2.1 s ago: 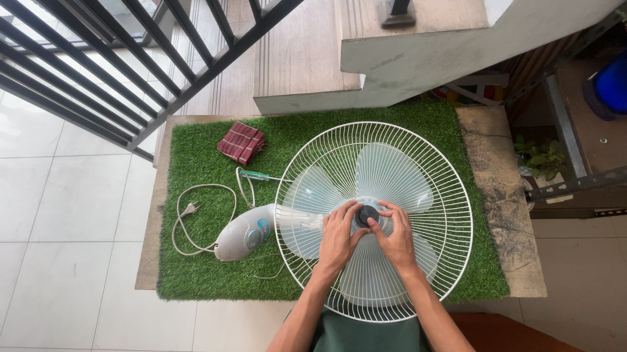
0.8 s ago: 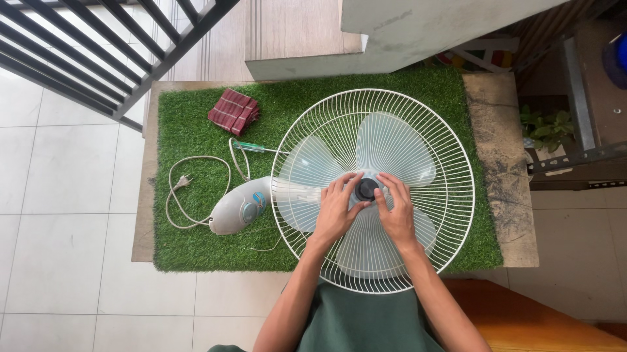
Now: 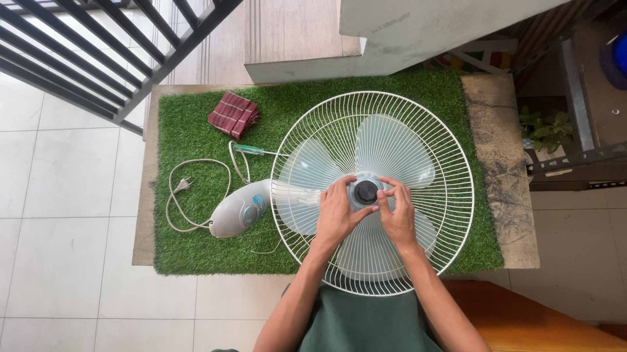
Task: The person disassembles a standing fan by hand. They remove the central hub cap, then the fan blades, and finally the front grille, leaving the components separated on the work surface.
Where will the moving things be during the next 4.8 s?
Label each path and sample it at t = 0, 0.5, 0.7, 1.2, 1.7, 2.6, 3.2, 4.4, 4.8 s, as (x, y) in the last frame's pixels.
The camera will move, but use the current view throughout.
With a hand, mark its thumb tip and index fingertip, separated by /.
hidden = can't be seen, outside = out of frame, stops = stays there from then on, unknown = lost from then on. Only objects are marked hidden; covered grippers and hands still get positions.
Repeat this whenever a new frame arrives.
right hand: (377, 192)/(382, 198) (378, 193)/(380, 195) (375, 196)/(379, 188) (370, 199)/(377, 179) (368, 200)/(373, 184) (361, 205)/(373, 181) (365, 201)/(373, 182) (369, 198)/(374, 181) (370, 198)/(375, 184)

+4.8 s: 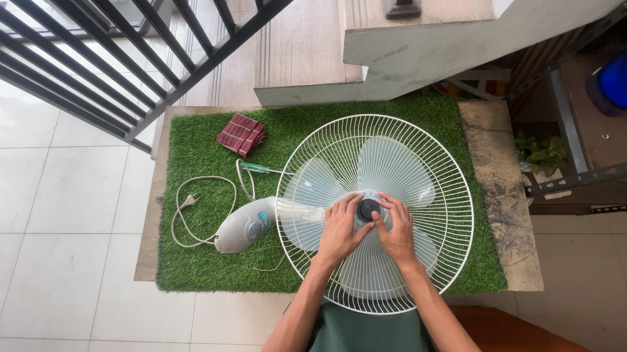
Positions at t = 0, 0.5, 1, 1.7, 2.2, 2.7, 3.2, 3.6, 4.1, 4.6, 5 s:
right hand: (372, 215)/(376, 201) (377, 211)/(383, 212) (378, 211)/(384, 212) (373, 213)/(375, 199) (371, 215)/(379, 205) (368, 216)/(382, 209) (368, 217)/(383, 211) (373, 214)/(383, 213) (374, 214)/(376, 198) stops

